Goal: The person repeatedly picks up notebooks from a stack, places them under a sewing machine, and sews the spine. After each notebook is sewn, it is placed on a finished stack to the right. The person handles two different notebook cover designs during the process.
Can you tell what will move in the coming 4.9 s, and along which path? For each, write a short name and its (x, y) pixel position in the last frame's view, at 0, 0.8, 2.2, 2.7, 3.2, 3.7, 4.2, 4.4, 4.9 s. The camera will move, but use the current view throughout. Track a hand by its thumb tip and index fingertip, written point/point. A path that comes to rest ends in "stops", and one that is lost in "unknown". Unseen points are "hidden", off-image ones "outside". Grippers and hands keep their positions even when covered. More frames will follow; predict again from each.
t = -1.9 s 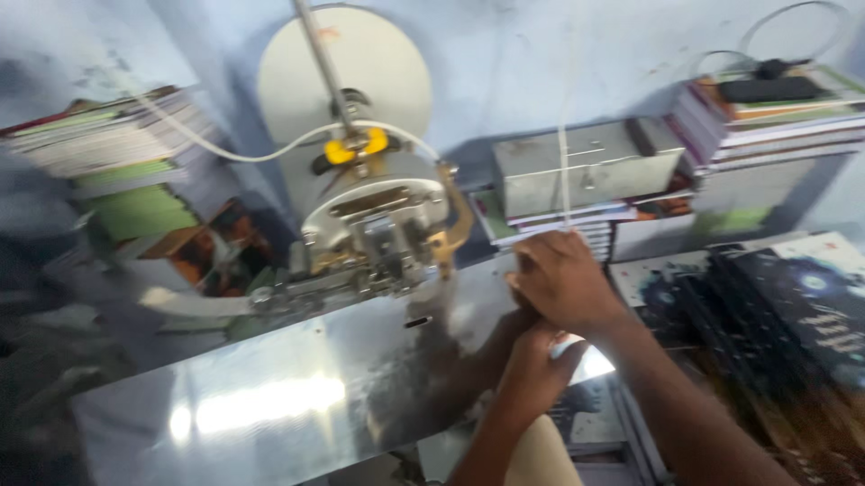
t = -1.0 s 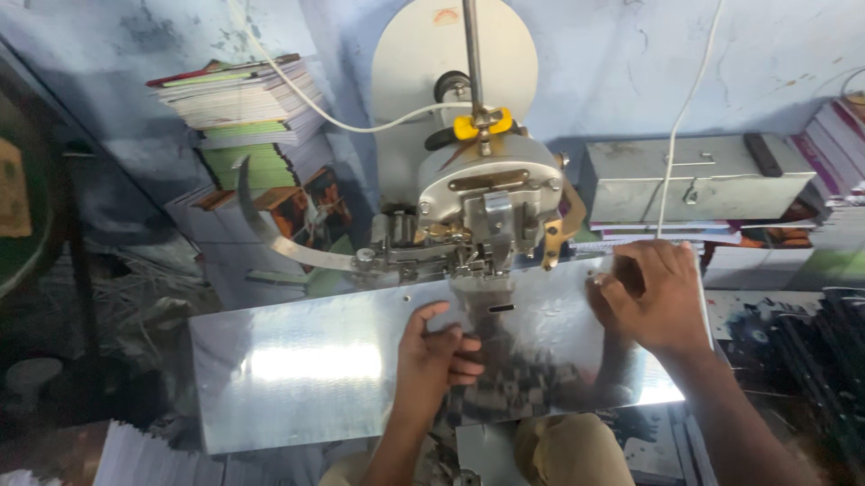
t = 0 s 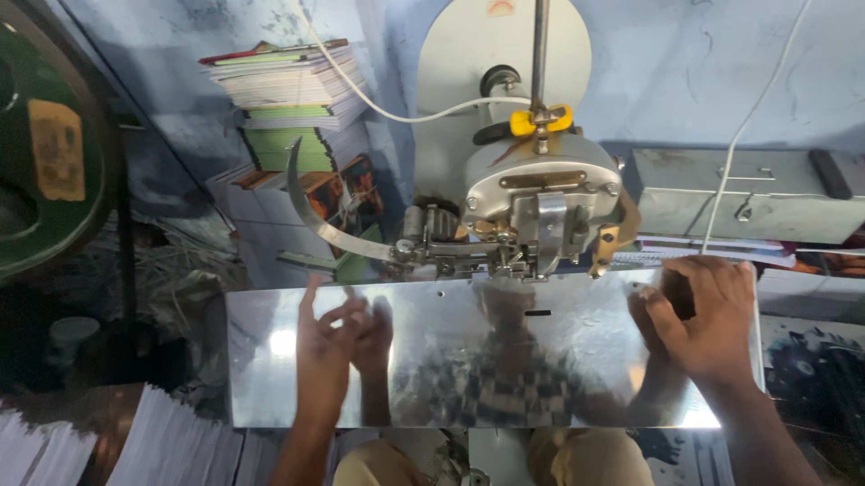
left hand: (355, 315)/(316, 279) (141, 333)/(70, 277) outside outside outside outside outside outside outside
right hand: (652, 298)/(669, 265) (651, 297)/(672, 279) (531, 329)/(542, 301) (475, 335)/(477, 296) (438, 341)/(436, 312) (396, 352)/(395, 329) (249, 389)/(238, 352) (132, 403)/(126, 355) outside

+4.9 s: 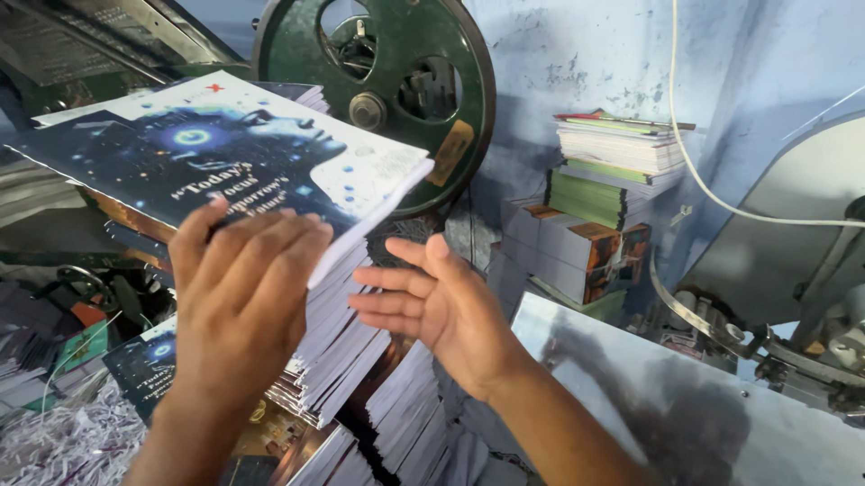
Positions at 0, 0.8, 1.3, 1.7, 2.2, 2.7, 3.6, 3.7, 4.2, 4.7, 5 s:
dark blue and white notebook with a face on the cover: (232, 159) (310, 218) (467, 261) (528, 292) (582, 356) (627, 407) (678, 468) (683, 474) (715, 482) outside outside
left hand: (299, 254)/(318, 232) (427, 375)/(396, 303) (485, 255)/(490, 193) (567, 231)/(557, 180) (608, 293)/(625, 263) (653, 341)/(671, 317) (687, 389)/(680, 364) (687, 395)/(676, 366) (727, 402)/(718, 368) (647, 363)/(642, 344) (570, 374)/(594, 391)
right hand: (446, 241)/(389, 246) (428, 274)/(415, 257) (551, 310)/(534, 289) (613, 348)/(589, 326) (689, 415)/(661, 389) (758, 474)/(720, 440) outside outside outside outside outside

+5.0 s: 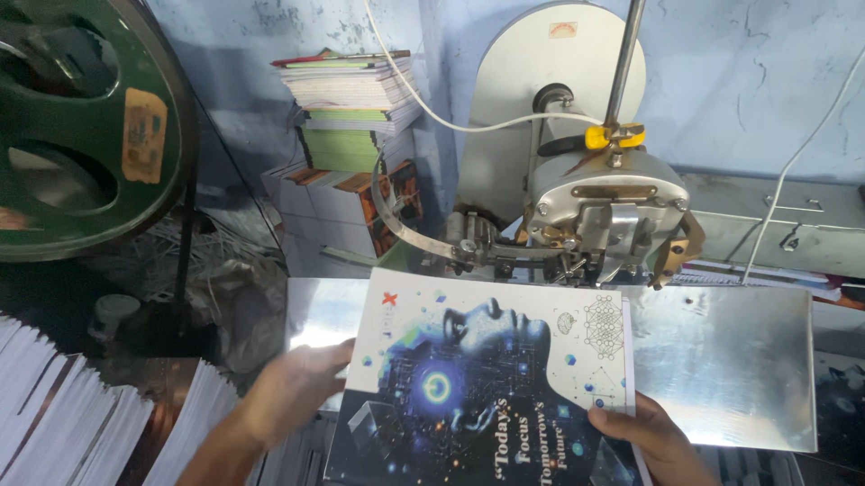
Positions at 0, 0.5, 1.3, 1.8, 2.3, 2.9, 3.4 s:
dark blue and white notebook with a face on the cover: (488, 382) (497, 378) (504, 383) (497, 401) (448, 354) (422, 369) (424, 393)
left hand: (327, 348)/(369, 347) (369, 410)/(383, 366) (367, 405)/(370, 365) (402, 469)/(427, 431) (383, 392)/(390, 363) (317, 352)/(327, 338) (306, 372)/(309, 364)
right hand: (595, 404)/(584, 383) (614, 400)/(593, 389) (618, 382)/(597, 396) (612, 389)/(582, 381) (620, 346)/(577, 408) (631, 346)/(544, 355) (623, 354)/(588, 337)

